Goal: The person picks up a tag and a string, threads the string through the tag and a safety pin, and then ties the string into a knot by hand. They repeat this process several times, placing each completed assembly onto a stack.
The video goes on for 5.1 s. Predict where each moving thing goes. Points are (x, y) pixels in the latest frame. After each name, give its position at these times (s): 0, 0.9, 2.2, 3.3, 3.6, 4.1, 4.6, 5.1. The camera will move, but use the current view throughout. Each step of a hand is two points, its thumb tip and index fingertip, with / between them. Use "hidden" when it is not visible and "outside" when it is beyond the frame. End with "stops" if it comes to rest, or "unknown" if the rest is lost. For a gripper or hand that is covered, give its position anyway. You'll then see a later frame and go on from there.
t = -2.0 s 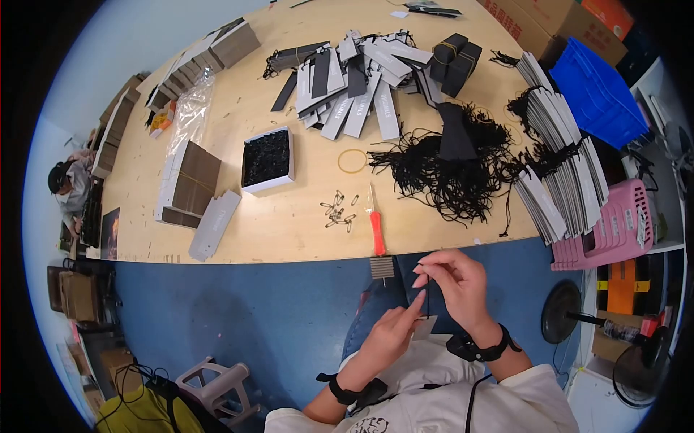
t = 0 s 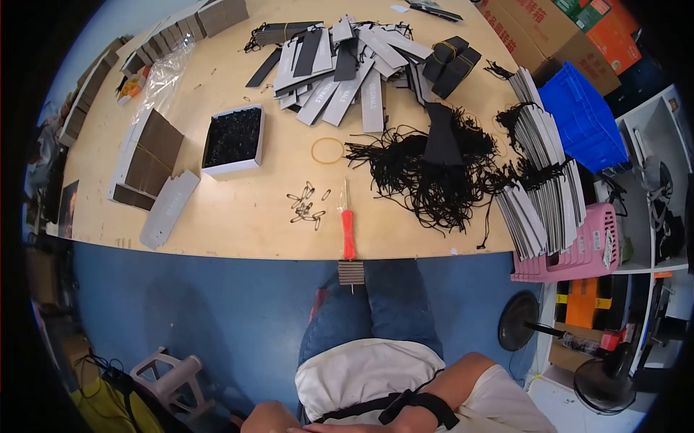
black string: hidden hidden (514, 250) (405, 256) (405, 261) (402, 267) (415, 304) (439, 290)
small safety pin: hidden hidden (347, 272) (381, 287) (384, 285) (390, 293) (353, 288) (320, 280)

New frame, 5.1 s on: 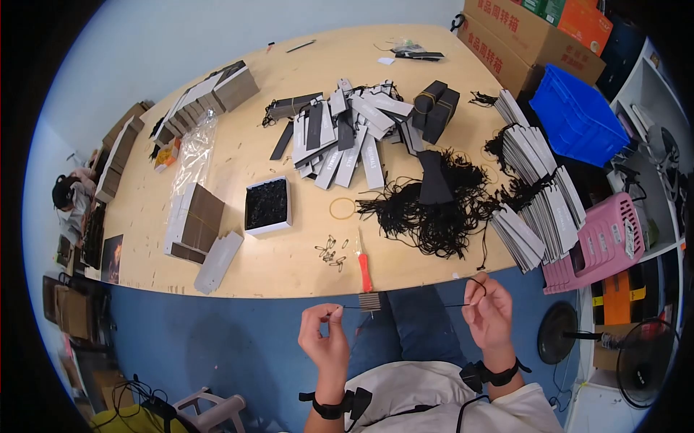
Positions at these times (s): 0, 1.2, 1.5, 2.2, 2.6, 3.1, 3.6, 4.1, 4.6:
black string: (434, 306) (406, 334) (409, 334) (413, 352) (416, 352) (421, 354) (426, 354) (417, 338) (413, 339)
left hand: (336, 306)/(334, 310) (403, 338)/(399, 334) (403, 336)/(398, 335) (411, 347)/(411, 343) (414, 347)/(414, 343) (419, 350)/(417, 339) (424, 354)/(421, 345) (405, 348)/(406, 342) (405, 343)/(404, 343)
right hand: (486, 295)/(476, 296) (409, 340)/(408, 339) (410, 341)/(411, 339) (419, 347)/(418, 338) (420, 341)/(422, 337) (427, 346)/(422, 340) (424, 348)/(426, 343) (426, 328)/(430, 327) (417, 334)/(420, 333)

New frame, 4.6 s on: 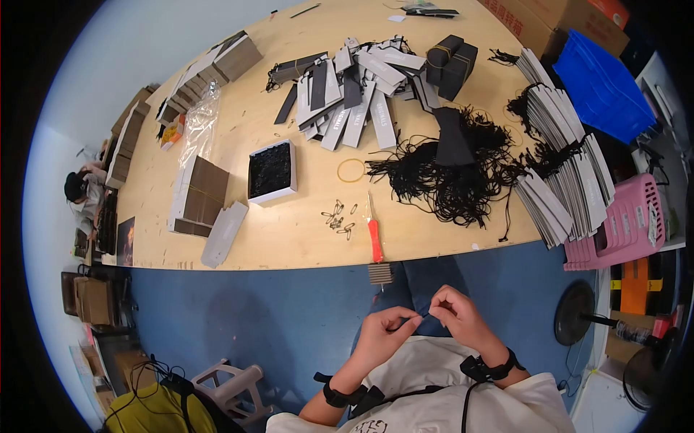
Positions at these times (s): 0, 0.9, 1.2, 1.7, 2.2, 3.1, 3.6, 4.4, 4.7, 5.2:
right hand: (431, 310)/(434, 309) (421, 314)/(425, 311) (422, 315)/(424, 313) (426, 321)/(418, 315) (429, 326)/(419, 320) (429, 321)/(427, 317) (427, 318)/(426, 311) (429, 312)/(428, 307) (427, 314)/(427, 309) (428, 310)/(430, 302)

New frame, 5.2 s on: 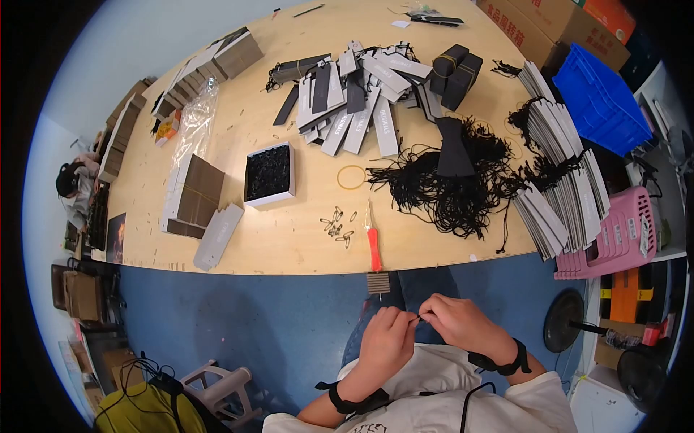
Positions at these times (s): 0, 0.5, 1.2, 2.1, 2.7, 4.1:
left hand: (412, 323)/(412, 319) (416, 325)/(414, 320) (415, 320)/(417, 325) (420, 320)/(425, 322) (420, 323)/(426, 318) (383, 321)/(386, 313)
right hand: (426, 319)/(428, 312) (425, 322)/(429, 315) (431, 325)/(424, 316) (433, 322)/(430, 317) (435, 319)/(429, 314) (437, 310)/(439, 305)

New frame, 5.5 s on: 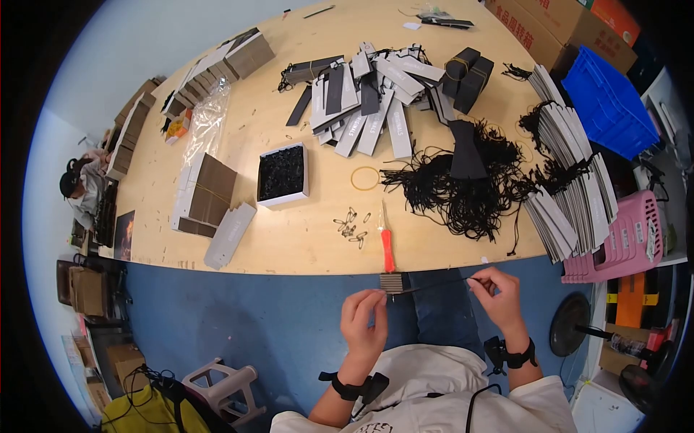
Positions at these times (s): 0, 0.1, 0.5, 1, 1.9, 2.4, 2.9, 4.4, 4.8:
black string: (432, 286) (431, 285) (442, 296) (403, 312) (413, 315) (425, 318) (418, 328) (378, 309) (524, 177)
grey paper tag: hidden hidden (400, 311) (395, 315) (407, 325) (424, 330) (408, 333) (407, 322) (543, 202)
left hand: (381, 299)/(380, 295) (381, 299)/(380, 295) (388, 311)/(387, 310) (395, 321)/(393, 320) (411, 334)/(412, 330) (418, 339)/(421, 337) (405, 332)/(405, 330) (385, 316)/(370, 307) (328, 281)/(324, 276)
right hand: (470, 281)/(474, 281) (470, 281)/(473, 281) (466, 288)/(466, 284) (408, 317)/(411, 310) (418, 318)/(419, 313) (428, 316)/(427, 310) (437, 328)/(436, 323) (415, 344)/(418, 307) (545, 229)/(555, 202)

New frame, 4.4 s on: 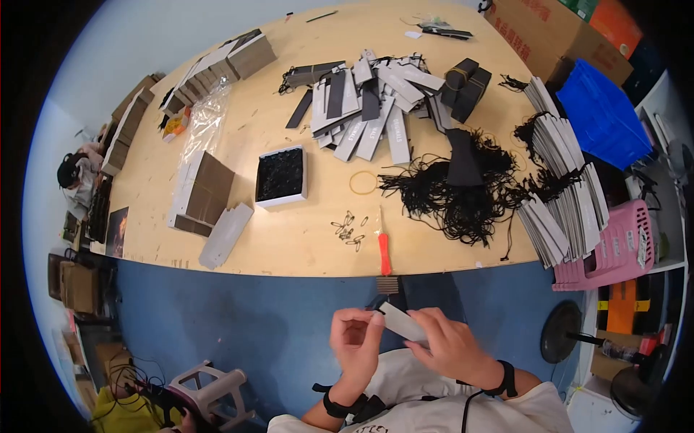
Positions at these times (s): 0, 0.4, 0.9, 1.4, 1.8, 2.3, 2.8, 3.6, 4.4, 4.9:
black string: (375, 311) (519, 184) hidden hidden hidden hidden hidden hidden hidden hidden
grey paper tag: (403, 324) (535, 209) (541, 217) (543, 214) (549, 222) stops
black string: hidden hidden hidden hidden (434, 223) (434, 249) (431, 258) (436, 264) (468, 271) (426, 323)
small safety pin: hidden hidden hidden (349, 242) (337, 245) (381, 278) (401, 280) (408, 289) (329, 282) (414, 320)
left hand: (382, 317)/(367, 309) (326, 283)/(321, 277) (320, 261)/(320, 251) (351, 249)/(345, 243) (342, 247)/(337, 249) (372, 279)/(371, 275) (400, 284)/(393, 273) (403, 288)/(400, 287) (326, 280)/(322, 284) (404, 316)/(400, 315)
right hand: (411, 345)/(414, 309) (538, 234)/(548, 209) (545, 235)/(555, 207) (539, 226)/(550, 208) (433, 242)/(439, 231) (417, 279)/(415, 271) (419, 285)/(420, 275) (421, 296)/(423, 288) (522, 263)/(511, 263) (445, 315)/(443, 313)

